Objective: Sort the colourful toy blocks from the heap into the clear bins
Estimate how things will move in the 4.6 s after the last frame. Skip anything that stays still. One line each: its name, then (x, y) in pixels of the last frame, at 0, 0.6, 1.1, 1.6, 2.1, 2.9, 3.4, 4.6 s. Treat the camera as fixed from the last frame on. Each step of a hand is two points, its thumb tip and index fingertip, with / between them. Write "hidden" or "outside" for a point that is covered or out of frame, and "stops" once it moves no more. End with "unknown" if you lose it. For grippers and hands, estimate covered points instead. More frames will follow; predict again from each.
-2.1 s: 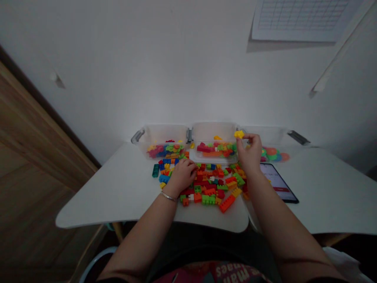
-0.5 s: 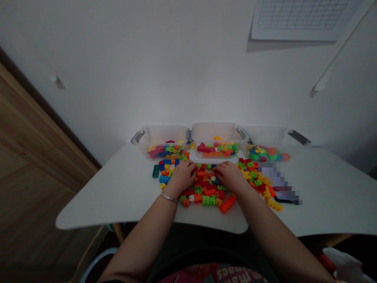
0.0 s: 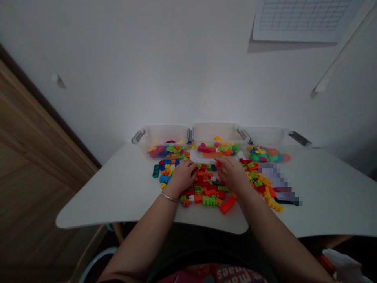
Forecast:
small orange block: (219, 164) (228, 134) (219, 138) hidden hidden hidden hidden hidden
small lime green block: (209, 167) (209, 167) (209, 167) (209, 167) (209, 167) (213, 169) (235, 137) hidden
right hand: (219, 167)/(214, 161) (232, 138)/(227, 137) (221, 145)/(220, 135) (221, 156)/(217, 154) (215, 171)/(210, 167) (215, 170)/(213, 167) (235, 141)/(237, 137) (219, 171)/(217, 166)

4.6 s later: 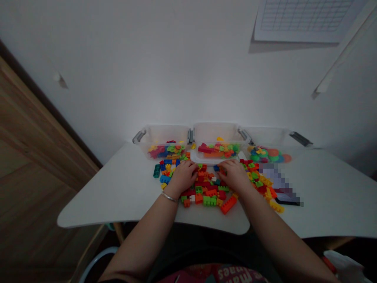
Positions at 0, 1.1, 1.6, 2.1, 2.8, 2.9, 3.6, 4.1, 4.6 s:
small blue block: (216, 168) (216, 163) (241, 138) hidden hidden hidden hidden hidden hidden
small amber block: (219, 168) (219, 168) (219, 168) (219, 168) (217, 169) (217, 169) (214, 168) (214, 167) (230, 151)
right hand: (219, 171)/(218, 166) (218, 167)/(217, 166) (243, 142)/(241, 137) (235, 142)/(233, 139) (218, 170)/(218, 166) (218, 172)/(218, 167) (215, 170)/(217, 168) (215, 169)/(214, 165) (229, 153)/(228, 148)

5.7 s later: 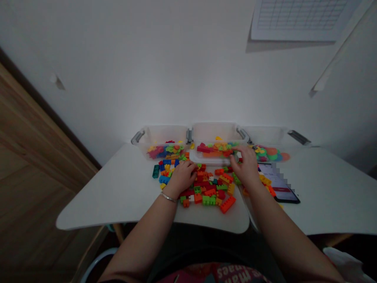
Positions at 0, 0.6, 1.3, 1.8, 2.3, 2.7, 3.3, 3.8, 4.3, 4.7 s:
bright orange block: (219, 171) (219, 171) (217, 169) (214, 171) (220, 164) (237, 138) hidden hidden hidden hidden
right hand: (232, 156)/(230, 150) (220, 172)/(220, 168) (221, 170)/(219, 167) (218, 169)/(218, 168) (223, 163)/(222, 163) (240, 138)/(240, 138) (233, 141)/(231, 141) (226, 171)/(227, 169) (227, 171)/(226, 168) (224, 173)/(225, 171)

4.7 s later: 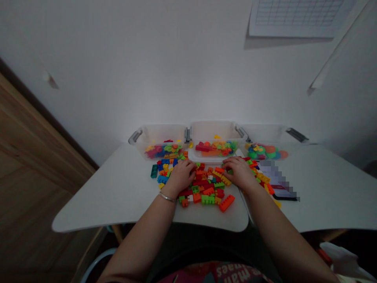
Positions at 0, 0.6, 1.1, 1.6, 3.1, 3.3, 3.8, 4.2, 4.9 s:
orange rectangular block: (220, 170) (237, 141) (229, 140) hidden hidden hidden hidden hidden hidden
long lime green block: (233, 176) (233, 176) (233, 176) (233, 176) (224, 173) (223, 171) (232, 145) (226, 134) hidden
right hand: (223, 172)/(223, 169) (237, 147)/(240, 145) (234, 136)/(234, 133) (239, 143)/(236, 142) (231, 176)/(230, 177) (231, 174)/(229, 175) (238, 152)/(238, 149) (228, 140)/(229, 135) (224, 164)/(222, 159)

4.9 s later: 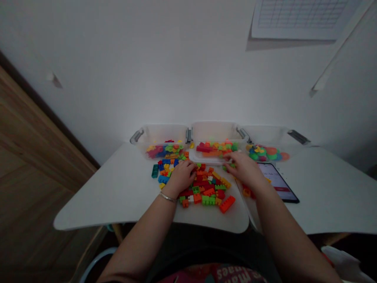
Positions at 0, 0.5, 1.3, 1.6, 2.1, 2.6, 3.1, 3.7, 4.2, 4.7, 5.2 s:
yellow rectangular block: (226, 183) (224, 177) (229, 162) (237, 147) (231, 134) hidden hidden hidden hidden hidden hidden
long yellow block: (217, 175) (217, 175) (217, 175) (217, 175) (217, 175) (217, 175) (217, 175) (220, 173) (218, 171) (231, 147) (227, 141)
right hand: (225, 165)/(223, 160) (225, 178)/(222, 174) (228, 165)/(228, 160) (237, 153)/(237, 147) (230, 137)/(232, 134) (230, 141)/(228, 139) (218, 168)/(215, 168) (223, 172)/(224, 170) (221, 174)/(222, 171) (233, 152)/(237, 151) (232, 140)/(233, 141)

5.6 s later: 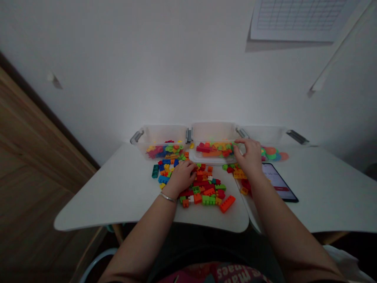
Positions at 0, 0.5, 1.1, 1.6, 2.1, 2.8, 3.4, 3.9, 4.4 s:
small red block: (230, 169) (230, 169) (226, 171) (224, 171) (233, 152) hidden hidden hidden hidden
small green square block: (225, 167) (225, 167) (221, 169) (218, 171) (218, 171) (218, 171) (218, 171) (219, 171) (224, 161)
right hand: (235, 147)/(234, 144) (228, 173)/(230, 170) (226, 172)/(225, 172) (225, 174)/(224, 171) (234, 156)/(235, 154) (231, 139)/(228, 140) (220, 166)/(217, 163) (220, 174)/(217, 169) (223, 164)/(221, 160)

